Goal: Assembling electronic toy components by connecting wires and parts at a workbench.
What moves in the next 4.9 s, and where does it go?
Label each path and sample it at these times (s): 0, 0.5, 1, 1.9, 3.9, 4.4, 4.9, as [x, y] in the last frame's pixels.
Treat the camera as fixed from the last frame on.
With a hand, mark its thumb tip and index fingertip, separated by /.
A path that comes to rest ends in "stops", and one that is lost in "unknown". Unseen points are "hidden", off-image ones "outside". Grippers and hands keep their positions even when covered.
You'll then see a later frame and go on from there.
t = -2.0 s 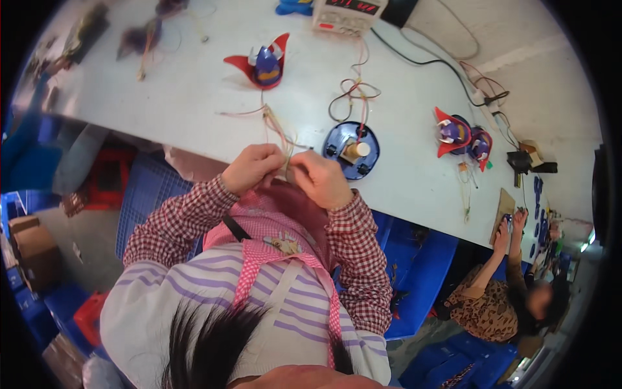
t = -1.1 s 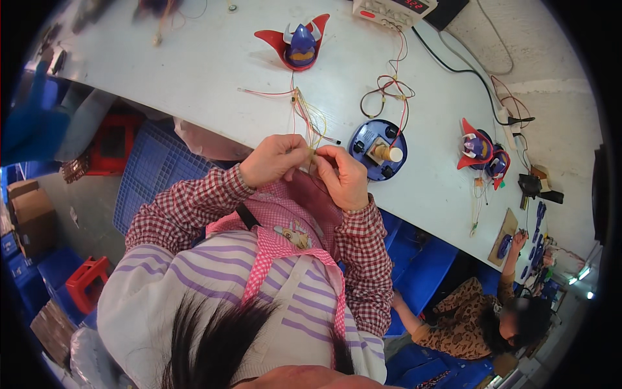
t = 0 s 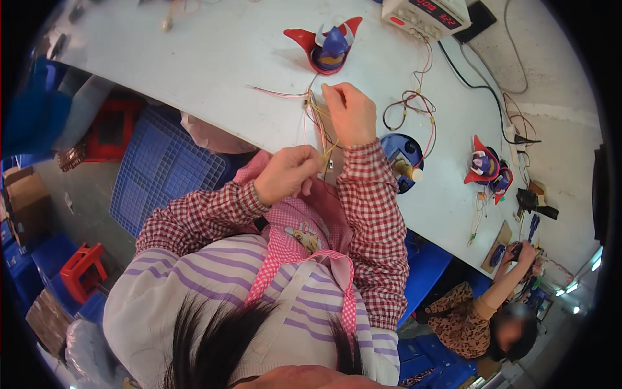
wire harness with small circuit boards: [319, 126] [321, 111] [318, 109] [311, 121] [306, 112] [307, 110] [295, 108]
left hand: [319, 163]/[317, 173] [324, 165]/[324, 172] [324, 163]/[323, 170] [320, 160]/[316, 167] [320, 154]/[318, 163] [321, 153]/[319, 162] [303, 144]/[304, 130]
right hand: [325, 92]/[335, 92] [310, 101]/[322, 104] [312, 98]/[320, 103] [334, 170]/[335, 161] [331, 167]/[333, 163] [332, 166]/[333, 162] [341, 179]/[348, 168]

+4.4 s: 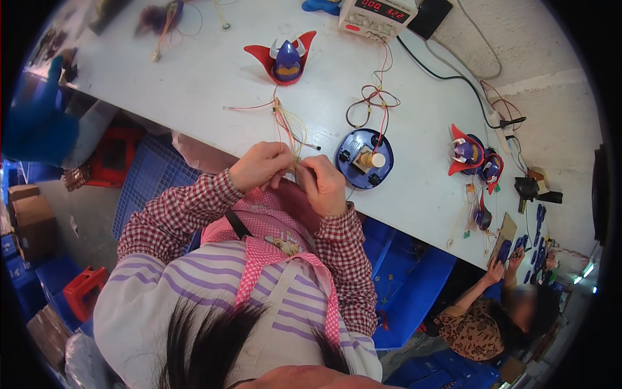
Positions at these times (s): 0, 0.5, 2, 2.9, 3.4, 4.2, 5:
purple toy head with red collar: [286, 61] [286, 61] [294, 59] [364, 140] [112, 76] [176, 8] hidden
round blue toy base: [364, 159] [364, 159] [364, 159] [355, 153] [108, 85] [171, 15] hidden
purple toy head with red collar: [464, 152] [464, 152] [464, 152] [464, 152] [464, 152] [464, 152] [482, 145]
round blue toy base: hidden hidden hidden hidden hidden [476, 161] [486, 149]
wire harness with small circuit boards: [288, 129] [277, 128] [277, 128] [367, 193] hidden hidden hidden
left hand: [290, 159]/[290, 168] [273, 152]/[273, 140] [293, 74]/[276, 45] [356, 157]/[360, 128] [113, 84]/[118, 73] [301, 47]/[316, 28] [467, 146]/[490, 132]
right hand: [303, 171]/[302, 166] [310, 180]/[313, 167] [273, 118]/[293, 110] [382, 152]/[392, 143] [287, 142]/[293, 134] [482, 178]/[483, 175] [494, 150]/[491, 148]

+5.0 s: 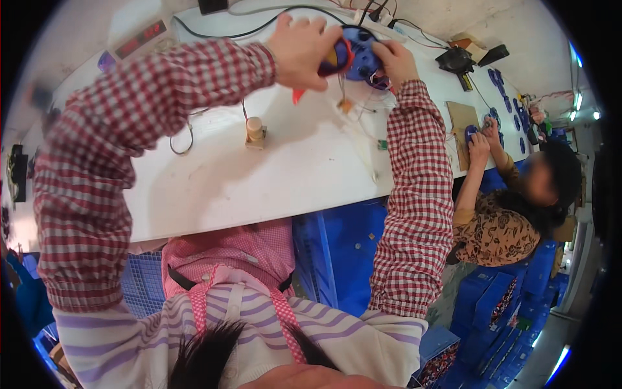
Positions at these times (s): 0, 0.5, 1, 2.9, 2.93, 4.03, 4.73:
wired test probe with wooden handle: [255, 132] [255, 132] [255, 132] [204, 169] [204, 170] [201, 186] [181, 187]
purple toy head with red collar: [330, 58] [242, 76] [131, 127] [101, 157] stops
round blue toy base: [363, 54] [464, 58] [306, 168] [218, 165] [220, 166] [221, 171] [183, 187]
wire harness with small circuit boards: hidden hidden [168, 269] [137, 182] [137, 182] [137, 182] [154, 186]
right hand: [370, 49]/[368, 49] [485, 81]/[478, 78] [318, 134]/[313, 120] [206, 173]/[205, 160] [206, 174]/[204, 161] [204, 186]/[197, 175] [185, 233]/[179, 217]

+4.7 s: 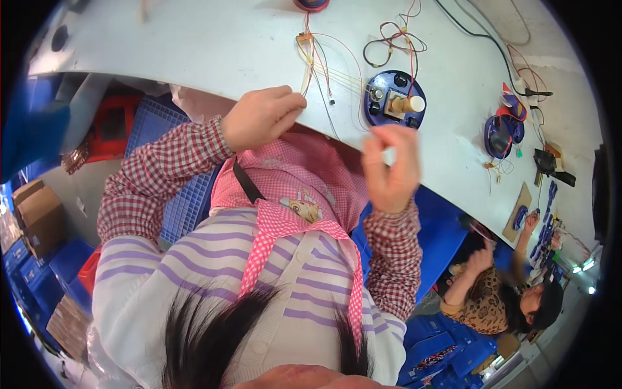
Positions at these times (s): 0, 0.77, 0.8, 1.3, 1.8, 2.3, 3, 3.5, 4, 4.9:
wire harness with small circuit boards: [313, 68] [310, 80] [310, 80] [313, 74] [312, 77] [304, 77] [306, 72] [302, 75] [298, 84] [317, 68]
left hand: [297, 113]/[303, 97] [296, 123]/[305, 111] [295, 120]/[305, 108] [300, 45]/[299, 37] [295, 46]/[299, 34] [282, 120]/[286, 115] [264, 107]/[271, 105] [270, 116]/[275, 113] [265, 110]/[272, 106] unknown
right hand: [365, 143]/[378, 126] [315, 125]/[317, 118] [318, 125]/[320, 117] [321, 108]/[320, 100] [319, 118]/[321, 109] [305, 125]/[308, 112] [340, 90]/[344, 77] [319, 79]/[313, 53] [305, 59]/[298, 36] [370, 108]/[368, 94]

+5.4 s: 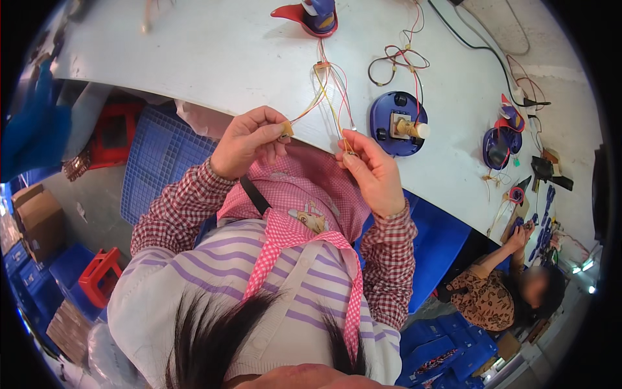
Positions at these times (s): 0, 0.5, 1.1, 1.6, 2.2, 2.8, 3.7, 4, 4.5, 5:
wired test probe with wooden handle: [408, 128] [408, 128] [408, 128] [408, 128] [417, 140] [447, 104] stops
purple toy head with red collar: [318, 17] [318, 17] [318, 17] [318, 17] [318, 17] [318, 4] [407, 106] [301, 32] [114, 9] outside
round blue toy base: [398, 124] [398, 124] [398, 124] [398, 124] [405, 117] [412, 118] [399, 129] [324, 62] [113, 18] outside
wire harness with small circuit boards: [323, 92] [319, 97] [320, 102] [317, 95] [317, 95] [317, 95] [360, 147] [289, 114] hidden hidden
left hand: [279, 127]/[285, 124] [302, 143]/[305, 138] [315, 144]/[313, 141] [323, 130]/[318, 105] [387, 145]/[398, 87] [325, 35]/outside [387, 114]/[395, 87] [317, 77]/[321, 32] outside [259, 11]/outside
right hand: [343, 161]/[344, 136] [338, 140]/[335, 124] [329, 156]/[332, 148] [360, 166]/[375, 156] [410, 135]/[419, 131] [333, 92]/[339, 60] [422, 114]/[425, 114] [372, 58]/[383, 52] [346, 111]/[359, 102] [511, 154]/[511, 154]

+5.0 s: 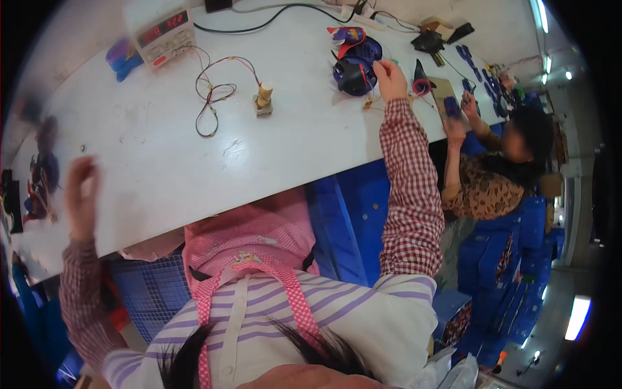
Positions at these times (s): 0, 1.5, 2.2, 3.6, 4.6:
wired test probe with wooden handle: [263, 100] [263, 100] [263, 100] [246, 156] [236, 168]
purple toy head with red collar: [354, 77] [186, 184] [115, 169] stops
round blue toy base: [356, 78] [292, 171] [248, 154] stops
wire harness with small circuit boards: hidden [235, 225] [149, 227] stops
left hand: [100, 176]/[92, 156] [159, 165]/[168, 159] [115, 127]/[115, 115] [147, 172]/[141, 159] [169, 251]/[168, 243]
right hand: [374, 66]/[377, 65] [311, 154]/[307, 151] [273, 108]/[289, 80] [252, 164]/[255, 147] [187, 203]/[180, 199]

